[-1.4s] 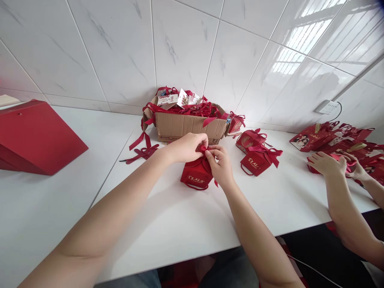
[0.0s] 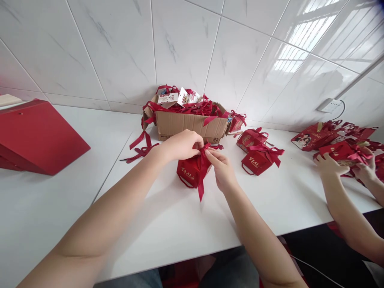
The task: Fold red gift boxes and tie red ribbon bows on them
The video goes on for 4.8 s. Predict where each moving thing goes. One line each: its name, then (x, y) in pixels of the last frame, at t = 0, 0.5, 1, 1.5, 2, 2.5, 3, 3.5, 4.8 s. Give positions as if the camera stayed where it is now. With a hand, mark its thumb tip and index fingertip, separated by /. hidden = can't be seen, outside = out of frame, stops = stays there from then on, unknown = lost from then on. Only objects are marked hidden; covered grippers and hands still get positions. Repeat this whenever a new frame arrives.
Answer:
left hand: (198, 151)/(201, 153) (197, 150)/(197, 154) (197, 152)/(197, 154) (197, 153)/(199, 156) (198, 152)/(201, 154) (194, 151)/(193, 152) (198, 151)/(199, 150) (197, 149)/(200, 151) (194, 148)/(196, 148)
right hand: (205, 151)/(200, 150) (209, 154)/(203, 153) (215, 152)/(212, 151) (222, 145)/(221, 138) (212, 152)/(208, 151) (214, 154)/(211, 156) (215, 152)/(213, 153) (214, 150)/(211, 149) (212, 152)/(210, 153)

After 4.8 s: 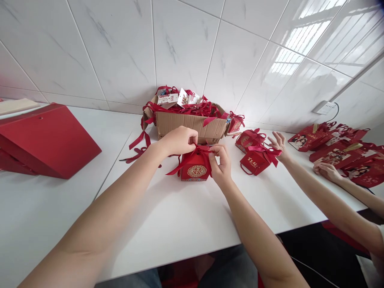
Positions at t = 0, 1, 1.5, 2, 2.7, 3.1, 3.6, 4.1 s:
left hand: (194, 148)/(195, 148) (192, 146)/(194, 148) (193, 144)/(195, 146) (190, 146)/(193, 147) (199, 139)/(198, 142) (206, 152)/(207, 154) (204, 146)/(202, 149) (201, 146)/(197, 148)
right hand: (212, 152)/(209, 153) (212, 155)/(207, 155) (212, 156)/(208, 156) (218, 148)/(216, 150) (236, 140)/(226, 151) (218, 147)/(225, 161) (210, 155)/(211, 154) (204, 157)/(204, 161)

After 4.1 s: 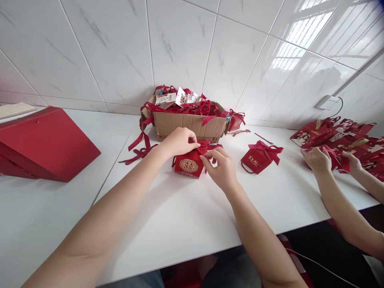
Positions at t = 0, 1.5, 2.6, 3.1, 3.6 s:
right hand: (203, 157)/(203, 161) (210, 153)/(209, 144) (211, 150)/(210, 143) (209, 154)/(200, 149) (208, 157)/(197, 150)

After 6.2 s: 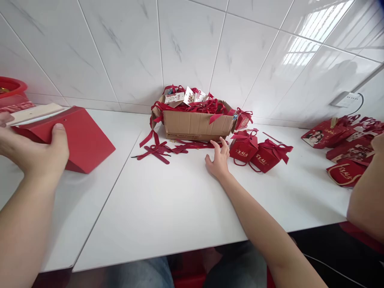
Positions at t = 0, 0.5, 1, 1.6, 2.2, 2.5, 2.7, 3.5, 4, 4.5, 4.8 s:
flat red gift bag with window: (105, 143) (112, 145) (165, 167) (164, 167) (171, 170) (171, 171) (169, 175) (165, 191) stops
right hand: (209, 156)/(210, 142) (208, 155)/(210, 142) (180, 184)/(176, 171) (182, 181)/(176, 176) (185, 184)/(177, 180) (183, 186)/(181, 182) (186, 188)/(185, 179) (174, 157)/(170, 156) (175, 153)/(169, 151) (178, 150)/(176, 143) (175, 148)/(177, 142)

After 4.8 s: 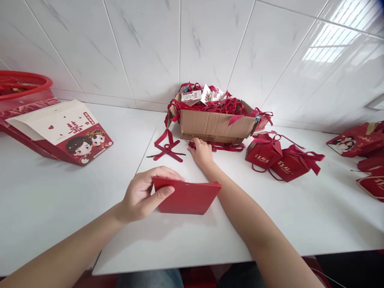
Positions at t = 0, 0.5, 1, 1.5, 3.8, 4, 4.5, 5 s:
flat red gift bag with window: (186, 197) (186, 196) (184, 192) (185, 192) hidden (223, 172) (204, 193) (194, 187)
white wedding couple card: (191, 96) (191, 96) (191, 96) (191, 96) (183, 62) (174, 118) (193, 164) (187, 163)
red ribbon piece: (192, 145) (196, 147) (196, 151) (199, 149) hidden (241, 112) (207, 133) (213, 128)
left hand: (172, 187)/(179, 183) (172, 185)/(179, 181) (171, 180)/(176, 175) (171, 179)/(175, 175) (183, 76)/(172, 66) (177, 120)/(155, 99) (179, 156)/(176, 150) (181, 158)/(177, 152)
right hand: (190, 148)/(191, 142) (199, 150)/(194, 150) (197, 154)/(194, 152) (200, 151)/(196, 153) unknown

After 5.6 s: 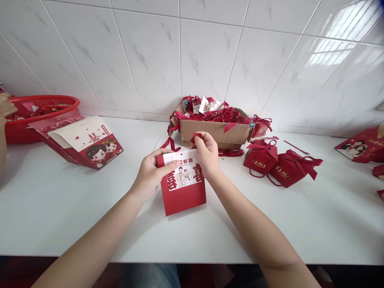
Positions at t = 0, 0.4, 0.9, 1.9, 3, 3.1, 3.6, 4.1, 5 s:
white wedding couple card: (182, 169) (182, 170) (182, 172) (182, 170) (182, 169) (182, 169) (184, 172) (190, 180) (192, 181)
red ribbon piece: (196, 137) (191, 140) (189, 142) (188, 143) (199, 130) (223, 116) (199, 165) (192, 174) (193, 172)
left hand: (181, 162)/(173, 156) (181, 163)/(172, 159) (181, 164)/(171, 161) (181, 162)/(171, 160) (181, 163)/(172, 158) (182, 163)/(172, 158) (184, 167)/(174, 161) (190, 178)/(185, 173) (189, 182)/(188, 173)
right hand: (196, 137)/(194, 139) (191, 140)/(188, 141) (188, 143)/(185, 143) (188, 144)/(186, 143) (202, 130)/(198, 128) (222, 120)/(216, 116) (202, 166)/(197, 171) (200, 171)/(191, 178) (198, 170)/(197, 170)

